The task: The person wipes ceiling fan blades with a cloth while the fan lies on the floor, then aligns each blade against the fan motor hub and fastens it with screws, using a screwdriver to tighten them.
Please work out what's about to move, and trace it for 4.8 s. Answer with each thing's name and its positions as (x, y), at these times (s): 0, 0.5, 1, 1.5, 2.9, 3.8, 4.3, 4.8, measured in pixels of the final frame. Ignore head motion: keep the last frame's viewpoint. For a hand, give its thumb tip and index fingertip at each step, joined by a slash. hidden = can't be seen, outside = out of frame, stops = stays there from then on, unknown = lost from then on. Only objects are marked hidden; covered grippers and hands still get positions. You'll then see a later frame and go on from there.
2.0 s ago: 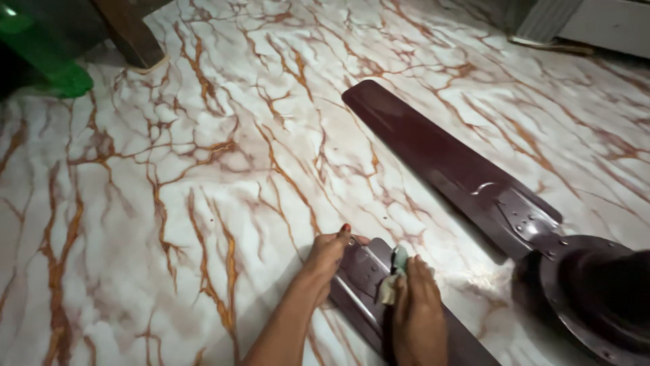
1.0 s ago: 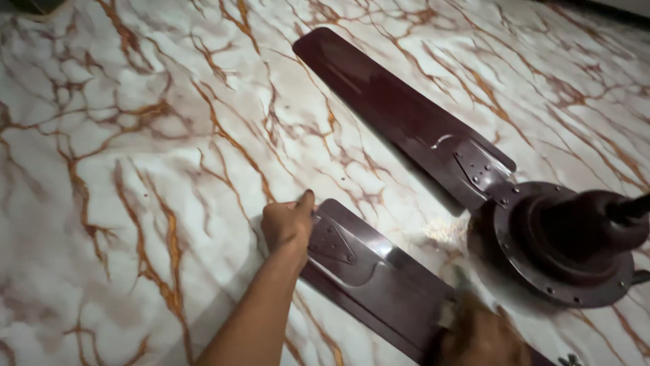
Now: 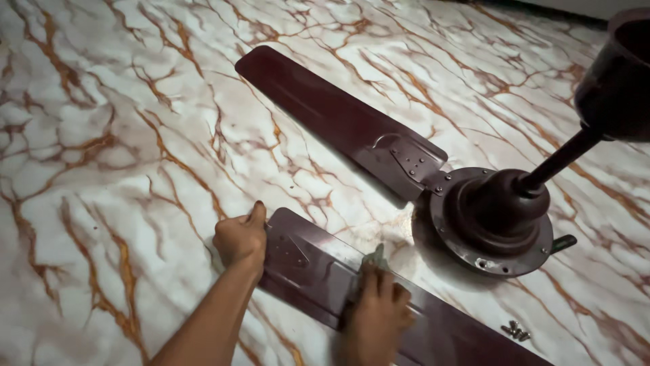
detached maroon fan blade: (391, 310) (392, 310) (382, 303) (377, 301) (392, 308) (392, 310) (382, 303) (361, 291)
small pale green cloth: (369, 272) (340, 274) (409, 310) (456, 338) (479, 340) (477, 344) (536, 356) (448, 311)
left hand: (263, 202)/(260, 223) (262, 202)/(258, 219) (262, 203)/(260, 224) (262, 201)/(260, 221) (262, 200)/(258, 218) (262, 200)/(257, 221) (247, 198)/(244, 217) (218, 194)/(214, 213)
right hand: (372, 303)/(379, 266) (345, 283)/(360, 263) (397, 303)/(411, 302) (439, 317)/(457, 298) (466, 335)/(481, 318) (466, 358)/(478, 332) (533, 355)/(543, 344) (440, 314)/(453, 302)

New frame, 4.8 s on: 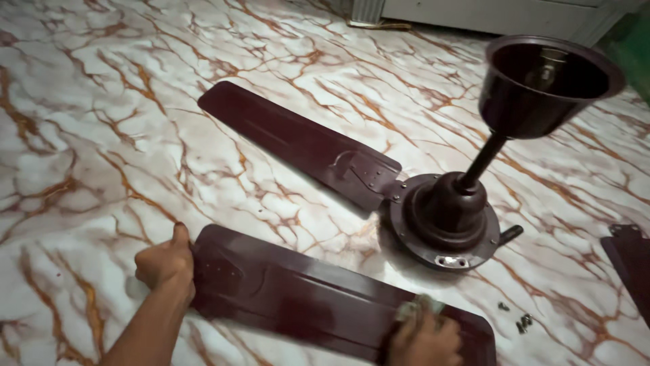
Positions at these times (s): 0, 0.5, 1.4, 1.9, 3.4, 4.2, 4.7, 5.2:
detached maroon fan blade: (335, 303) (333, 308) (330, 303) (329, 303) (308, 288) (295, 285) (298, 281) (295, 276)
small pale green cloth: (418, 310) (482, 338) (405, 311) (458, 348) (201, 268) (320, 257) (238, 256) (175, 262)
left hand: (185, 225)/(183, 244) (183, 229)/(184, 248) (183, 226)/(187, 248) (183, 226)/(183, 245) (180, 234)/(192, 252) (173, 235)/(190, 251) (186, 244)/(205, 246) (187, 239)/(213, 241)
right hand: (412, 315)/(421, 301) (481, 331)/(483, 323) (408, 322)/(413, 304) (457, 353)/(467, 342) (204, 286)/(185, 271) (330, 270)/(323, 245) (244, 279)/(243, 252) (175, 283)/(163, 277)

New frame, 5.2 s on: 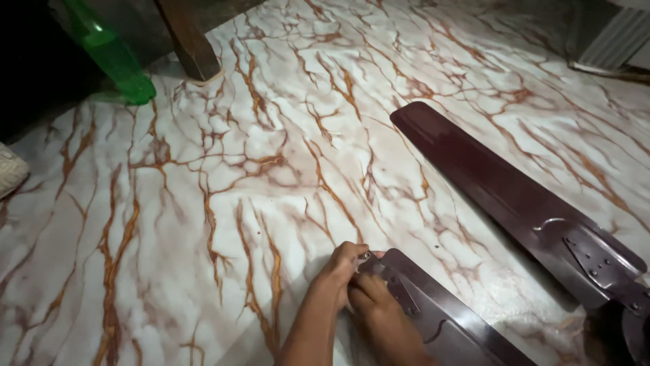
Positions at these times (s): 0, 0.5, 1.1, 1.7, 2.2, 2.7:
detached maroon fan blade: (467, 338) (472, 342) (484, 358) (485, 354) (565, 226) outside
small pale green cloth: (366, 270) (373, 264) (413, 351) (458, 327) (613, 129) outside
left hand: (366, 247)/(380, 256) (364, 247)/(373, 255) (370, 249)/(374, 260) (372, 234)/(377, 242) outside outside
right hand: (362, 291)/(351, 280) (376, 298)/(364, 273) outside/(412, 357) outside/(469, 318) (625, 107)/(581, 84) outside

